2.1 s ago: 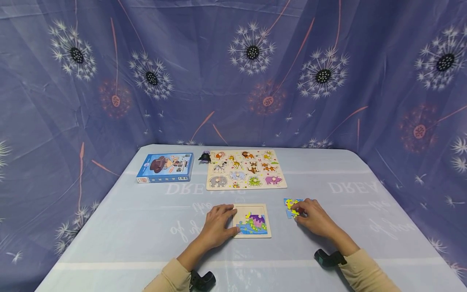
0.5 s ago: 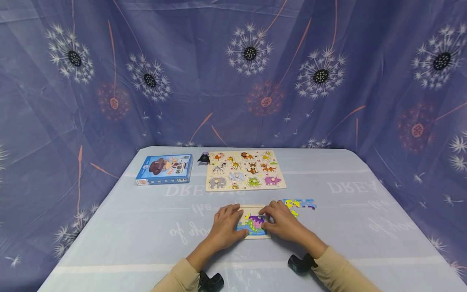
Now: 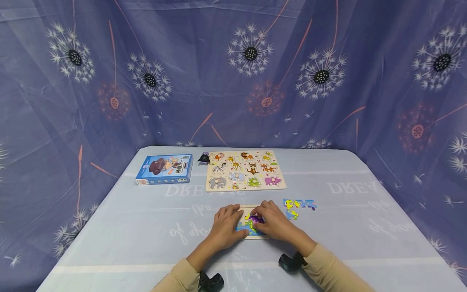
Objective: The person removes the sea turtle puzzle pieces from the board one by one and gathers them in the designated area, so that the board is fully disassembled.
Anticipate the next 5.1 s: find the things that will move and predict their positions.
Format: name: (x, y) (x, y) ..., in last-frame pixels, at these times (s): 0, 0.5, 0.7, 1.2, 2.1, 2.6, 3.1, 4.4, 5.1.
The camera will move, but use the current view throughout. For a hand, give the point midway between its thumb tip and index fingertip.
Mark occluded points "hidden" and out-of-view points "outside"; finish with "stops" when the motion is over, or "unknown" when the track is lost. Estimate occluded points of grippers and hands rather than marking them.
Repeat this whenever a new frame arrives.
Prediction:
yellow, green and purple puzzle piece: (250, 221) (250, 221) (250, 221) (249, 220) (250, 219) (251, 218) (279, 214) (304, 214) (303, 214)
right hand: (253, 223) (253, 224) (253, 224) (253, 224) (253, 222) (254, 221) (282, 217) (308, 218) (308, 217)

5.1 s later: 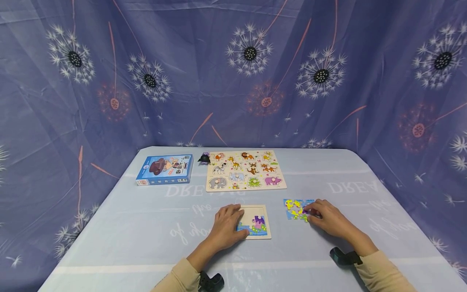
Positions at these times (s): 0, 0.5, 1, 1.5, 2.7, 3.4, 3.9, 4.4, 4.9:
purple turtle shell puzzle piece: (259, 221) (259, 221) (259, 221) (259, 221) (259, 220) (259, 219) (260, 219) (292, 212) (314, 213)
left hand: (246, 223) (255, 223) stops
right hand: (309, 217) (299, 218) (271, 224) (262, 225) (263, 224) (262, 224) (264, 222) (297, 215) (320, 215)

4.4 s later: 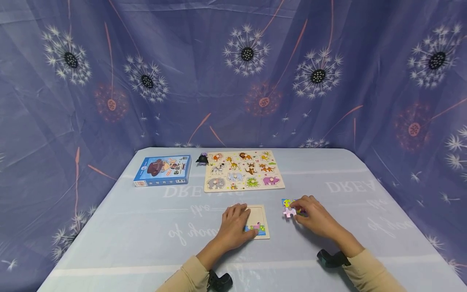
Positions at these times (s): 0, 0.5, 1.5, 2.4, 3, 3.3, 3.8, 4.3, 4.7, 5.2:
purple turtle shell puzzle piece: (290, 212) (312, 212) stops
left hand: (254, 223) (254, 223) (254, 223) (239, 226) (234, 230) stops
right hand: (295, 214) (318, 214) (320, 216) (304, 217) (265, 226) (251, 232) (242, 234) stops

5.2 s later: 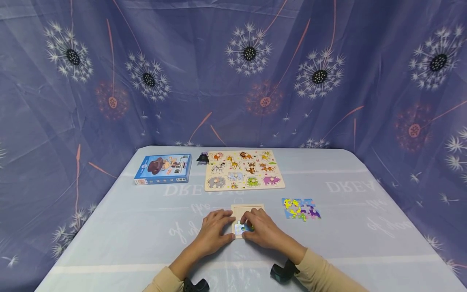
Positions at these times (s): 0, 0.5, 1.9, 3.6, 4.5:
blue water corner puzzle piece: (240, 229) (239, 229) (268, 225) (295, 228) (295, 228)
right hand: (243, 232) (242, 232) (272, 228) (300, 231) (290, 230)

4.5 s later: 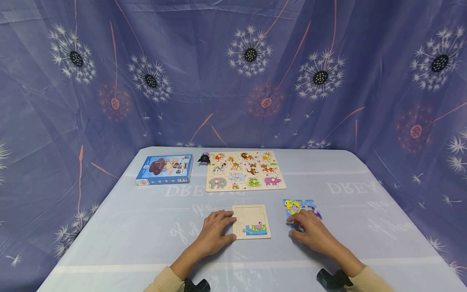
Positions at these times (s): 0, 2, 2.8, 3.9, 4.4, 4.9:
blue and green puzzle piece: (251, 230) (251, 230) (250, 230) (249, 229) (270, 227) (300, 224)
right hand: (291, 231) (253, 235) (254, 233) (254, 233) (275, 230) (305, 230)

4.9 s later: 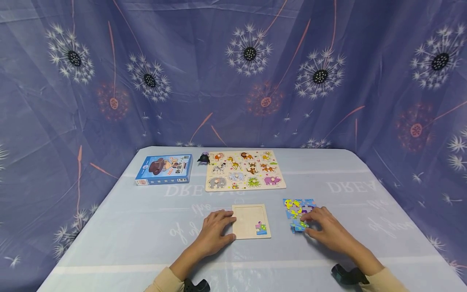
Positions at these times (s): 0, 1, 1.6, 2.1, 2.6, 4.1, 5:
blue and green puzzle piece: (300, 224) (308, 227) stops
right hand: (305, 229) (314, 230) (312, 230) (294, 229) (269, 229) (261, 229) (263, 230)

